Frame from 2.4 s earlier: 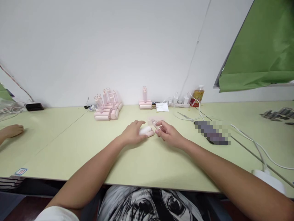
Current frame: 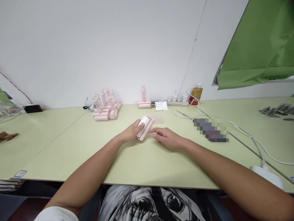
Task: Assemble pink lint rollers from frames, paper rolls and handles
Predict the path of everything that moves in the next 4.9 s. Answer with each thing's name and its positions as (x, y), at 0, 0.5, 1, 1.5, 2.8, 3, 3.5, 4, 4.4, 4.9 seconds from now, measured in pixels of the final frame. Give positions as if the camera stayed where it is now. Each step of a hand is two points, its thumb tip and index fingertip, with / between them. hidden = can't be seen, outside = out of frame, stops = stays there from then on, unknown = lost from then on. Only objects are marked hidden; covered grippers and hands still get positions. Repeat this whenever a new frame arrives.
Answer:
pink lint roller: (146, 128) (143, 131) (145, 139) (147, 132) (153, 125) (155, 124) (130, 114) (122, 103) stops
translucent roller cover: (158, 120) (158, 120) (158, 120) hidden (149, 121) (152, 120) (134, 116) hidden hidden hidden
left hand: (145, 124)/(146, 125) (127, 110)/(131, 108) (145, 111)/(144, 107) unknown
right hand: (153, 135)/(152, 139) (152, 138)/(148, 138) (151, 143)/(153, 146) (152, 137)/(156, 141) (155, 127)/(154, 132) (157, 123)/(154, 129) (153, 127)/(150, 133) (149, 133)/(149, 138) stops

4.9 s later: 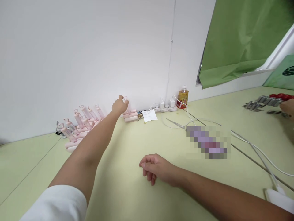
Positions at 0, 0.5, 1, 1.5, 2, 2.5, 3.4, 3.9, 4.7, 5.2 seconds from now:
pink lint roller frame: (130, 116) (142, 123) (127, 134) (134, 140) (153, 156) (155, 175) (148, 175) stops
translucent roller cover: hidden (144, 127) (154, 133) (157, 135) (155, 138) (153, 142) stops
white paper roll: hidden hidden (134, 131) (141, 137) (155, 147) (150, 163) (149, 147) (149, 155) (148, 146) (143, 151)
clear pink roller handle: (127, 106) (132, 115) (111, 142) (119, 146) (140, 179) (159, 206) (152, 205) stops
left hand: (126, 102)/(123, 100) (127, 107)/(126, 109) (103, 138)/(104, 146) (109, 138)/(111, 146) (136, 158)/(132, 158) (145, 172)/(138, 163) (138, 159)/(135, 159) (138, 163)/(141, 151) (134, 155)/(135, 146) (135, 151)/(134, 152)
right hand: (141, 167)/(142, 170) (147, 148)/(149, 141) (154, 138)/(152, 130) (158, 135)/(154, 129) (150, 158)/(148, 149) (149, 172)/(148, 168) (149, 154)/(144, 146) (149, 159)/(145, 151) (151, 145)/(146, 141) (153, 154)/(143, 147)

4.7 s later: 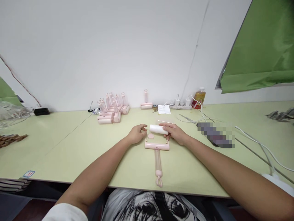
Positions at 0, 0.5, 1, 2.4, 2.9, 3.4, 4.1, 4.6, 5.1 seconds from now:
pink lint roller frame: (157, 146) (157, 146) (157, 146) (157, 146) (157, 146) (157, 146) (156, 151) (144, 137) (148, 132)
white paper roll: (159, 130) (155, 131) (154, 130) (148, 117) (150, 114) (149, 119) stops
clear pink roller handle: (158, 163) (158, 163) (158, 163) (158, 163) (158, 163) (158, 163) (157, 173) (154, 136) (157, 135)
left hand: (147, 133)/(148, 128) (148, 129)/(147, 131) (149, 129)/(146, 130) (147, 113)/(148, 114) (150, 109)/(150, 111) (149, 114)/(148, 116) (160, 152)/(153, 152) (150, 128)/(143, 132) (150, 132)/(155, 130)
right hand: (162, 128)/(158, 126) (163, 134)/(155, 128) (162, 134)/(156, 128) (170, 126)/(167, 122) (170, 126)/(165, 122) (169, 126)/(166, 120) (164, 129)/(161, 130) (155, 145)/(155, 142) (156, 141)/(163, 142)

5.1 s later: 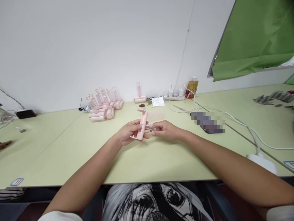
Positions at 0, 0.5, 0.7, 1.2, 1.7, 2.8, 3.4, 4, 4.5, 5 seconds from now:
pink lint roller frame: (142, 126) (143, 130) (143, 130) (118, 119) (151, 121) stops
clear pink roller handle: (152, 128) (151, 130) (152, 130) (163, 113) (147, 143) (149, 134) (149, 134) (151, 128) (151, 127) (151, 119)
left hand: (145, 125)/(149, 123) (147, 128)/(150, 124) (147, 128)/(149, 126) (127, 118)/(126, 110) (148, 120)/(145, 122) (153, 120)/(151, 116) (150, 129)/(150, 129) (148, 130)/(146, 132) (152, 130)/(151, 131) (141, 116)/(142, 122)
right hand: (151, 134)/(158, 134) (151, 139)/(154, 139) (151, 138)/(157, 137) (159, 119)/(166, 120) (150, 150)/(156, 148) (153, 140)/(160, 138) (149, 136)/(154, 134) (151, 125)/(154, 129) (151, 126)/(156, 132) (157, 118)/(162, 125)

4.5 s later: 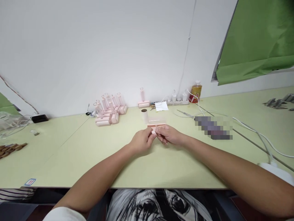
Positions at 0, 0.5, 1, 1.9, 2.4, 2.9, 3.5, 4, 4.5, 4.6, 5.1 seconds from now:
clear pink roller handle: (154, 131) (154, 124) (162, 125) (158, 136) hidden hidden hidden hidden hidden hidden hidden
pink lint roller frame: (144, 104) (144, 104) (144, 104) (144, 104) (144, 104) (144, 104) (144, 104) (144, 104) (145, 103) (144, 104) (138, 105)
left hand: (155, 134)/(154, 135) (144, 121)/(145, 127) (136, 133)/(138, 128) (144, 116)/(146, 111) (158, 131)/(154, 133) (144, 105)/(142, 110) (141, 101)/(140, 106) (143, 92)/(142, 88) (142, 92)/(141, 91) (140, 93)/(139, 92) (126, 68)/(127, 77)
right hand: (154, 130)/(159, 136) (160, 122)/(165, 130) (158, 124)/(166, 129) (156, 138)/(165, 136) (155, 135)/(158, 135) (155, 134)/(154, 132) (154, 135)/(153, 134) (151, 136)/(150, 136) (152, 137)/(150, 138) (152, 137)/(150, 138) (157, 125)/(156, 119)

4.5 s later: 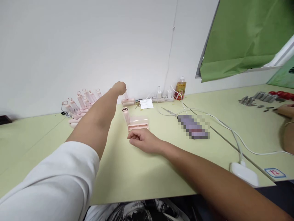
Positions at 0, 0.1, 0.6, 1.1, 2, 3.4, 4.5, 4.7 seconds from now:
pink lint roller frame: (128, 102) (126, 103) (98, 111) (131, 156) (132, 124) (125, 149) stops
translucent roller cover: hidden hidden (109, 112) (131, 160) (121, 124) (105, 130) stops
white paper roll: hidden hidden hidden hidden (128, 123) (126, 138) stops
left hand: (126, 90)/(125, 88) (123, 90)/(122, 90) (88, 60)/(96, 72) (148, 122)/(146, 121) (120, 125)/(118, 118) (126, 149)/(131, 141) (125, 148)/(128, 142) (126, 148)/(129, 143)
right hand: (131, 142)/(129, 142) (131, 142)/(129, 142) (136, 127)/(137, 121) (127, 152)/(125, 148) (141, 120)/(139, 125) (133, 134)/(136, 131) (129, 143)/(136, 137) (132, 144)/(136, 136)

